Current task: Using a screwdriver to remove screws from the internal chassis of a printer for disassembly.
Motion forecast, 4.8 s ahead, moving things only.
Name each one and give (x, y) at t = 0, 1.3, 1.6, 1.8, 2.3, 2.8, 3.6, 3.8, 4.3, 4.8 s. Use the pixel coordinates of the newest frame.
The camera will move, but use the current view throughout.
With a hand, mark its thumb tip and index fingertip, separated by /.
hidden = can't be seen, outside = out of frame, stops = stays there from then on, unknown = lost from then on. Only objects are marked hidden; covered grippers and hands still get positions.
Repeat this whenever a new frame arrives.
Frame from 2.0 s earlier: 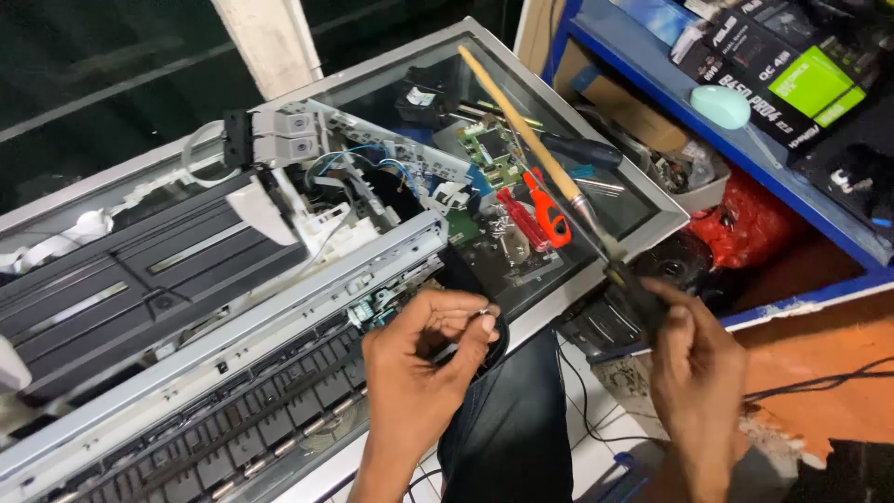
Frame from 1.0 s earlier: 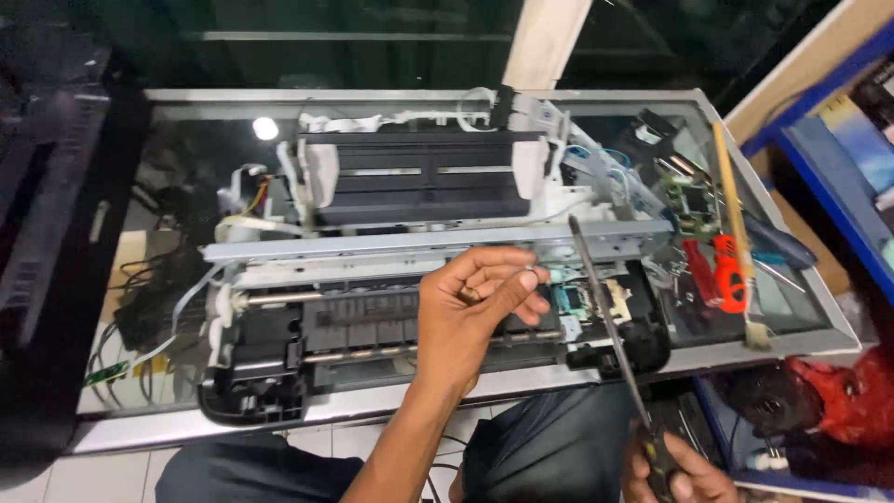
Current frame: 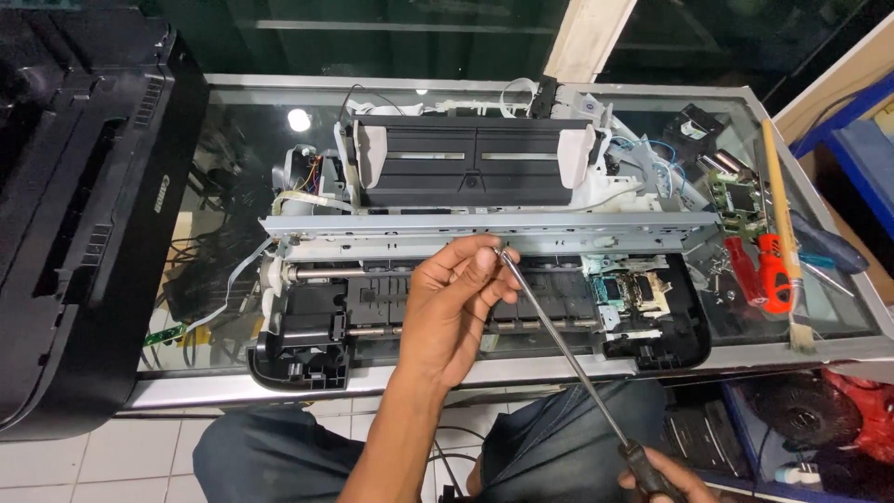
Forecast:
long black-handled screwdriver: (594, 398) (589, 414) (573, 428) (578, 433) (607, 435) (650, 423) (651, 404) stops
small silver screw: (499, 251) (526, 268) (563, 275) (586, 272) (583, 274) (617, 260) (610, 246) stops
left hand: (491, 257)/(502, 246) (522, 275)/(532, 263) (557, 282)/(574, 270) (586, 284)/(598, 271) (629, 327)/(638, 304) (630, 247)/(653, 202) (606, 227)/(635, 201) (610, 229)/(636, 200) (600, 224)/(633, 201) (608, 229)/(639, 198)
right hand: (649, 496)/(640, 447) outside/(638, 466) (606, 496)/(574, 500) outside/(580, 488) outside/(605, 493) outside/(657, 474) (677, 487)/(663, 447) stops

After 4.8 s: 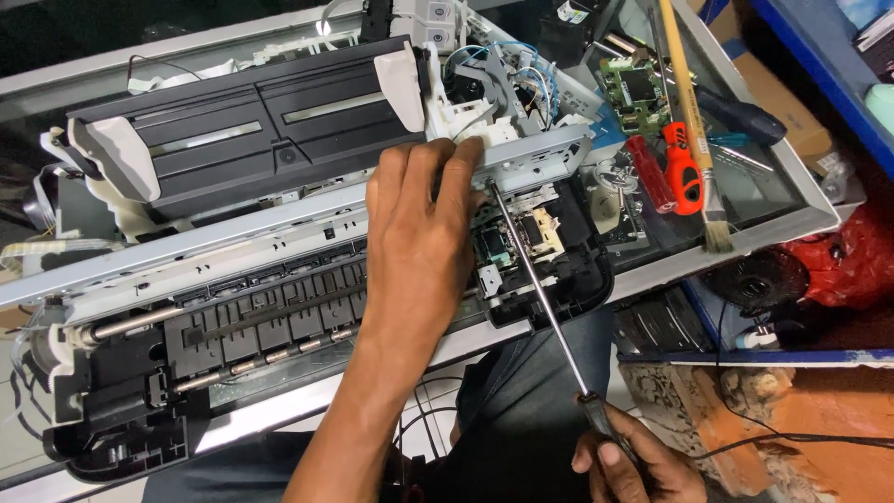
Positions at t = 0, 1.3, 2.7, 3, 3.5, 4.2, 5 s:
long black-handled screwdriver: (568, 355) (570, 353) (560, 361) (557, 368) (585, 381) (558, 353) (580, 343)
left hand: (456, 186)/(470, 140) (457, 171)/(470, 147) (522, 246)/(511, 222) (524, 245)/(496, 226) (523, 238)/(502, 233) (521, 233)/(515, 258) (526, 224)/(521, 257)
right hand: (602, 442)/(586, 399) (584, 440)/(604, 403) (582, 389)/(588, 431) (546, 391)/(522, 360) (582, 368)/(560, 360) (577, 443)/(574, 394) (653, 420)/(596, 395)

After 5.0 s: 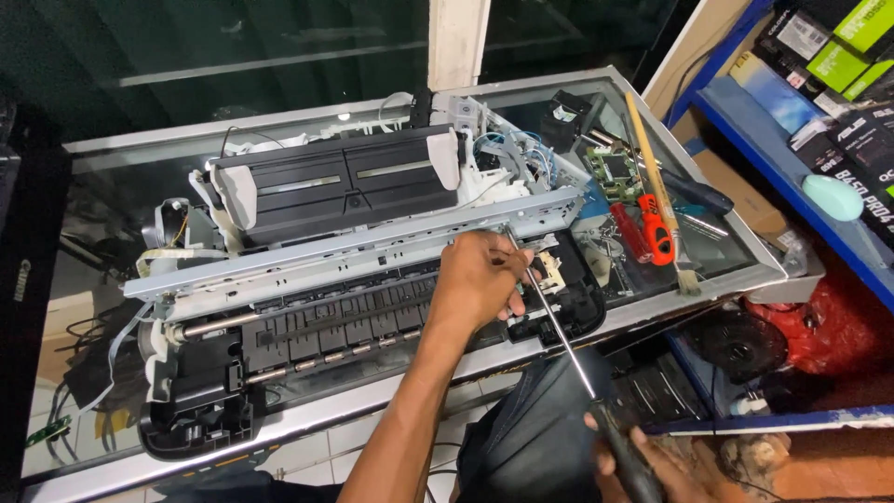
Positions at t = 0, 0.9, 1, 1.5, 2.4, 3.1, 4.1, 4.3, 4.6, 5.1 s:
long black-handled screwdriver: (577, 367) (576, 368) (575, 369) (573, 369) (583, 381) (590, 378) (582, 342) (574, 332) (568, 326) (563, 318)
left hand: (534, 252)/(529, 277) (532, 248)/(523, 257) (532, 247)/(523, 256) (530, 247)/(526, 259) (519, 246)/(518, 263) (523, 245)/(525, 273) (531, 286)/(513, 274) (530, 279)/(497, 278) (516, 257)/(490, 269) (508, 267)/(489, 267)
right hand: (643, 433)/(593, 415) (639, 436)/(592, 422) (647, 438)/(594, 418) (570, 402)/(579, 345) (518, 300)/(525, 301) (541, 283)/(531, 306) (569, 326)/(554, 297) (563, 323)/(552, 292) (553, 301)/(543, 273) (548, 293)/(540, 264)

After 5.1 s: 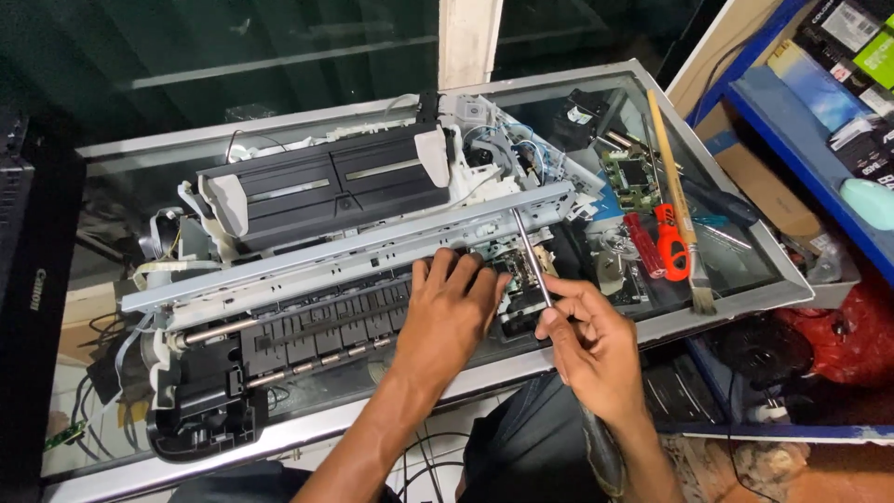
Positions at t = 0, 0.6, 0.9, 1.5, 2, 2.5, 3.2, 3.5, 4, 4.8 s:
long black-handled screwdriver: (563, 342) (570, 344) (570, 359) (555, 376) (561, 373) (563, 368) (557, 377) (556, 379) (552, 363) (558, 363)
left hand: (508, 285)/(488, 284) (510, 280)/(488, 294) (501, 271)/(485, 287) (506, 242)/(513, 275) (514, 245)/(504, 286) (509, 243)/(514, 278) (509, 247)/(515, 278) (508, 249)/(515, 274) (511, 249)/(515, 273) (517, 257)/(520, 274)
right hand: (548, 316)/(541, 283) (552, 315)/(541, 284) (551, 327)/(540, 294) (559, 368)/(537, 322) (572, 404)/(547, 362) (581, 434)/(577, 378) (567, 433)/(567, 383) (566, 428)/(563, 385) (573, 420)/(556, 383) (574, 416)/(571, 385)

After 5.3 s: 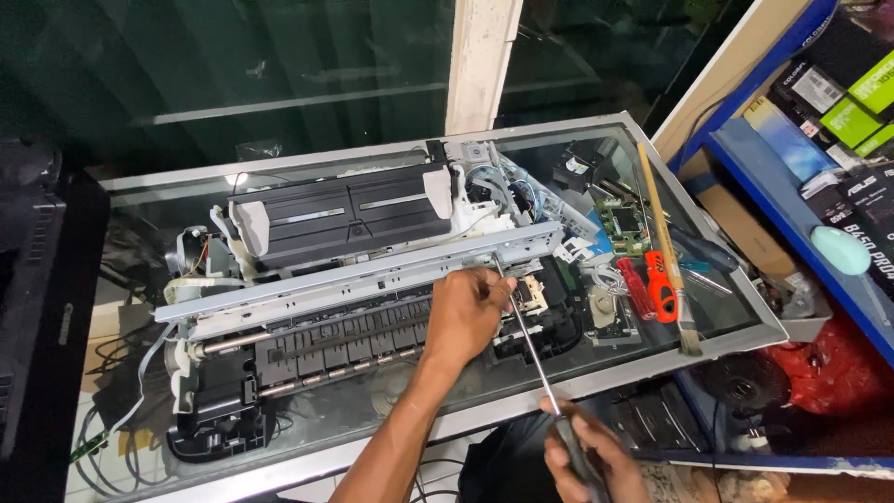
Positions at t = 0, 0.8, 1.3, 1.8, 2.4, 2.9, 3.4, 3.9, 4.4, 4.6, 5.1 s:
long black-handled screwdriver: (546, 386) (541, 384) (543, 384) (543, 386) (546, 390) (569, 400) (548, 412) (623, 377) (660, 340) (664, 331) (671, 328)
left hand: (511, 280)/(510, 309) (509, 278)/(510, 303) (510, 281)/(509, 301) (491, 285)/(501, 232) (452, 296)/(490, 227) (480, 320)/(501, 265) (550, 348)/(546, 333) (599, 314)/(601, 304) (578, 279)/(597, 276) (583, 275)/(595, 270) (582, 281)/(594, 282)
right hand: (580, 419)/(541, 398) (549, 449)/(560, 420) (549, 446)/(560, 415) (549, 455)/(568, 411) (567, 437)/(565, 403) (598, 451)/(589, 417) (560, 442)/(535, 440) (626, 354)/(604, 343) (666, 321)/(648, 301) (671, 316)/(666, 290) (679, 318)/(679, 289)

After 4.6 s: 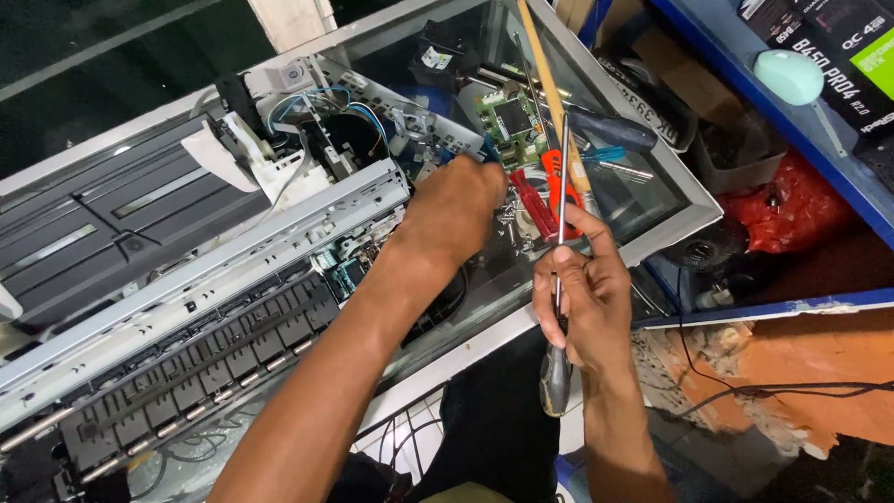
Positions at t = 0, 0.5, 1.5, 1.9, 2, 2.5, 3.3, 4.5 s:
long black-handled screwdriver: (560, 268) (567, 263) (567, 266) (564, 269) (559, 270) (519, 309) (321, 492) outside
small silver screw: hidden hidden hidden hidden hidden (418, 303) (192, 394) (202, 409)
left hand: (468, 210)/(484, 198) (473, 215)/(488, 212) (520, 242)/(527, 236) (522, 234)/(524, 236) (527, 235)/(524, 231) (417, 314)/(414, 287) (182, 409)/(200, 379) (199, 409)/(208, 396)
right hand: (563, 249)/(558, 212) (574, 250)/(571, 209) (573, 250)/(575, 210) (569, 252)/(569, 210) (568, 252)/(568, 210) (512, 303)/(517, 257) outside/(320, 451) outside/(308, 455)

